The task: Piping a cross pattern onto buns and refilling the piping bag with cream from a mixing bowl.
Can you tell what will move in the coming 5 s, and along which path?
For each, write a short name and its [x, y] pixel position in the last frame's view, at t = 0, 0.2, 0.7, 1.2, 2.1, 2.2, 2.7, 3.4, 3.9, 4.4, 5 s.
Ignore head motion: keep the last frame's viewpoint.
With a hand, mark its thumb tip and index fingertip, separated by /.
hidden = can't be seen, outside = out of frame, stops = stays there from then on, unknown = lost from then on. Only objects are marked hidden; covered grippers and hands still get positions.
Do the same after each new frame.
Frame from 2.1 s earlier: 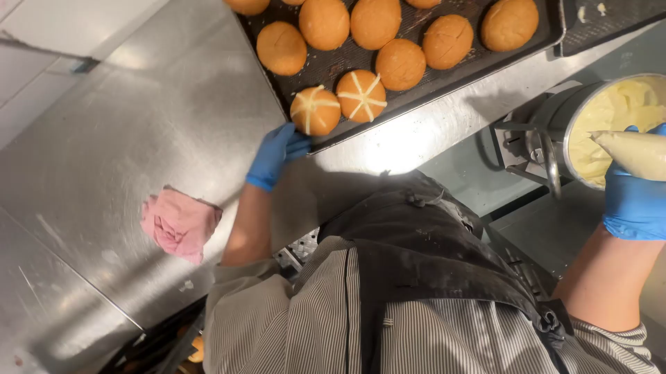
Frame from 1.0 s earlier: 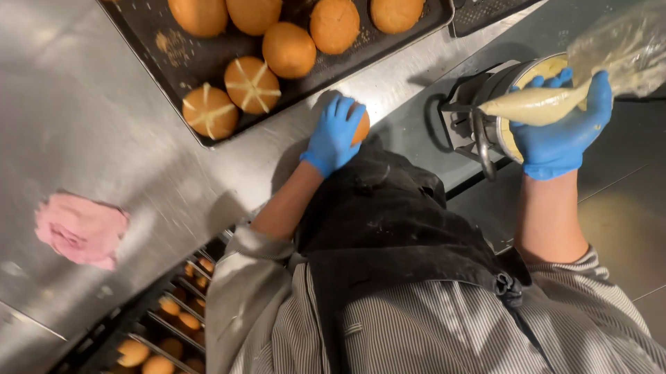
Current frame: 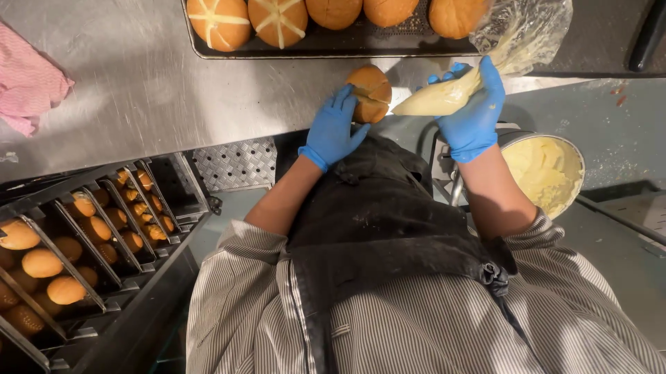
clear plastic piping bag: [481, 75] [463, 66] [425, 63] [438, 66] [457, 80] [453, 78] [407, 68] [501, 63] [417, 71] [454, 69] [473, 70]
left hand: [365, 127]/[355, 100] [369, 131]/[357, 102] [368, 134]/[357, 113] [357, 114]/[355, 90] [348, 131]/[354, 98] [349, 132]/[355, 96] [348, 131]/[350, 97] [343, 129]/[354, 105] [345, 131]/[350, 93] [345, 103]/[363, 82] [344, 136]/[343, 109]
right hand: [490, 61]/[467, 69] [453, 60]/[438, 65] [404, 65]/[397, 76] [422, 57]/[414, 62] [445, 72]/[424, 91] [434, 73]/[417, 90] [390, 80]/[385, 79] [511, 47]/[495, 56] [392, 80]/[384, 83] [438, 62]/[424, 79] [464, 62]/[444, 81]

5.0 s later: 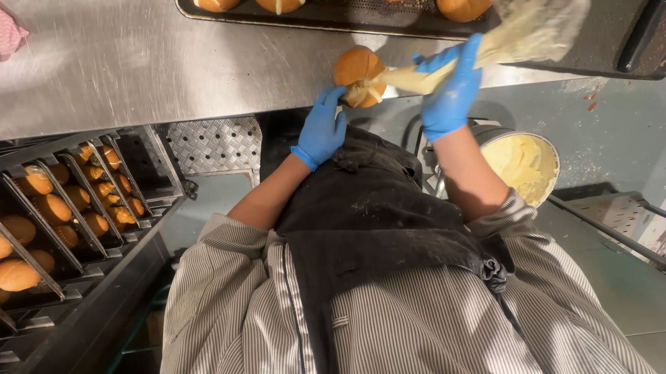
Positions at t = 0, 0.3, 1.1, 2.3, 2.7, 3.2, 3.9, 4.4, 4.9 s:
round golden bun: [360, 77] [359, 77] [360, 81] [358, 81] [367, 81] [367, 84] [357, 82] [367, 79] [391, 76]
clear plastic piping bag: [484, 50] [419, 49] [477, 43] [400, 38] [457, 38] [505, 51] [418, 43] [487, 46] [592, 110]
left hand: [341, 114]/[342, 85] [345, 115]/[341, 87] [339, 98]/[351, 77] [331, 128]/[337, 96] [335, 100]/[356, 71] [341, 110]/[354, 77] [337, 121]/[342, 88] [348, 102]/[349, 90] [379, 88]/[381, 80]
right hand: [475, 41]/[452, 60] [396, 56]/[389, 64] [487, 17]/[467, 29] [378, 49]/[375, 48] [446, 24]/[432, 45] [496, 40]/[472, 60] [382, 51]/[380, 55] [466, 40]/[446, 57] [583, 94]/[553, 107]

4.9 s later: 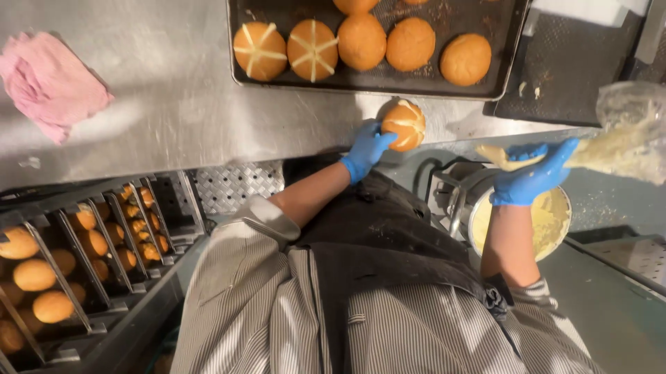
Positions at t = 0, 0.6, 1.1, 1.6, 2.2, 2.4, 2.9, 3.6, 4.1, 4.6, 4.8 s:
round golden bun: [403, 126] outside outside outside outside outside hidden hidden hidden hidden hidden
clear plastic piping bag: [583, 154] [551, 188] [509, 206] [437, 162] [524, 251] [561, 268] [626, 299] outside outside outside outside
left hand: [393, 136]/[395, 129] [228, 2]/outside outside [387, 166]/[420, 117] [513, 274]/[533, 261] [552, 271]/[558, 272] [653, 245]/[657, 265] [650, 258]/[650, 276] outside outside outside
right hand: [572, 141]/[548, 151] [549, 180]/[530, 175] [512, 199]/[487, 200] [419, 163]/[418, 152] [551, 283]/[546, 274] [563, 302]/[564, 296] [629, 340]/[637, 325] outside outside outside outside

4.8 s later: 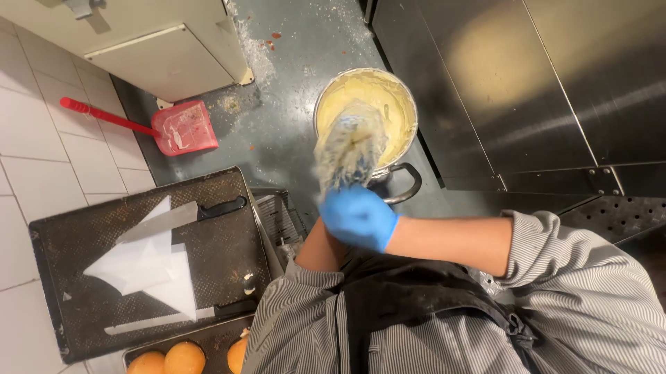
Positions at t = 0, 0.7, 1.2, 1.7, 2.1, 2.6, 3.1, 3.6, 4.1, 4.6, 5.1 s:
clear plastic piping bag: [351, 148] [427, 209] [404, 202] [368, 187] [364, 178] [363, 179] [364, 178] [362, 171] [366, 149] [356, 146] [358, 144]
large metal spoon: [386, 114] [386, 114] [386, 114] [386, 114] [383, 127] [386, 132] [390, 151] [398, 130] [391, 143] [382, 159] [386, 162]
left hand: [353, 188]/[363, 157] [370, 198]/[422, 179] [380, 201]/[401, 188] [368, 191]/[367, 180] [375, 177]/[364, 167] [377, 173]/[364, 165] [378, 173]/[361, 165] [376, 165]/[369, 158] [385, 144]/[368, 132] [370, 141]/[353, 137] [371, 144]/[371, 137]
right hand: [334, 224]/[334, 215] [452, 165]/[440, 169] [425, 150]/[424, 162] [389, 129]/[386, 124] [392, 119]/[393, 118] [392, 123]/[393, 123] [397, 142]/[397, 142] [409, 117]/[411, 114] unknown

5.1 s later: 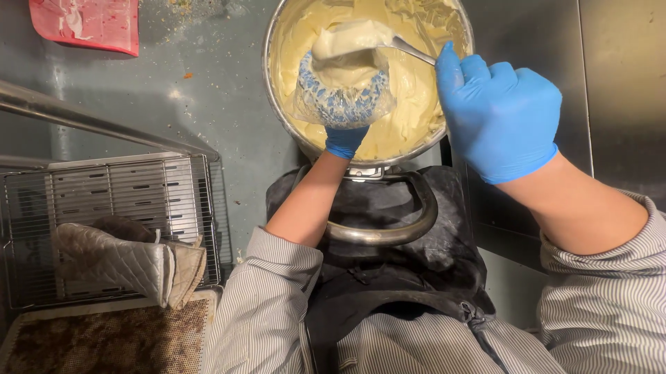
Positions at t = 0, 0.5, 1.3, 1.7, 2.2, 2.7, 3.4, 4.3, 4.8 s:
clear plastic piping bag: [343, 87] [352, 90] [304, 84] [312, 79] [307, 78] [326, 85] [334, 92] [321, 91] [321, 98]
large metal spoon: [395, 43] [402, 46] [388, 65] [379, 104] [411, 83] [400, 28] [403, 39] [424, 46] [415, 92]
left hand: [369, 98]/[374, 79] [373, 104]/[350, 77] [341, 102]/[329, 83] [341, 102]/[329, 81] [344, 96]/[335, 75] [364, 79]/[324, 47] [369, 100]/[354, 74] [347, 106]/[346, 92] [355, 119]/[351, 102]
right hand: [467, 81]/[454, 49] [477, 80]/[464, 50] [408, 74]/[408, 75] [398, 109]/[396, 111] [433, 84]/[436, 78] [442, 46]/[443, 50] [441, 65]/[437, 62] [453, 55]/[453, 53] [423, 97]/[423, 94]

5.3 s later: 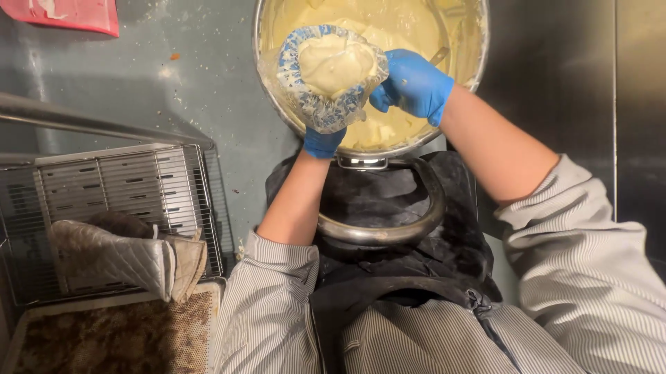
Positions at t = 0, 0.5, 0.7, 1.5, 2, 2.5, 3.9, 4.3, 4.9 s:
clear plastic piping bag: [325, 77] [353, 69] [360, 62] [380, 58] [401, 42] [406, 47] [408, 50] [414, 68] [416, 74]
left hand: [362, 98]/[347, 68] [360, 98]/[345, 61] [359, 89]/[333, 48] [331, 65]/[330, 44] [343, 103]/[335, 82] [333, 117]/[308, 103] [435, 90]/[399, 9] [406, 87]/[363, 22] [425, 115]/[391, 44]
right hand: [367, 59]/[367, 78] [419, 19]/[394, 19] [438, 2]/[427, 10] [428, 44]/[410, 24] [484, 2]/[440, 2] outside [374, 111]/[365, 73] [420, 23]/[402, 43] [433, 8]/[422, 27]

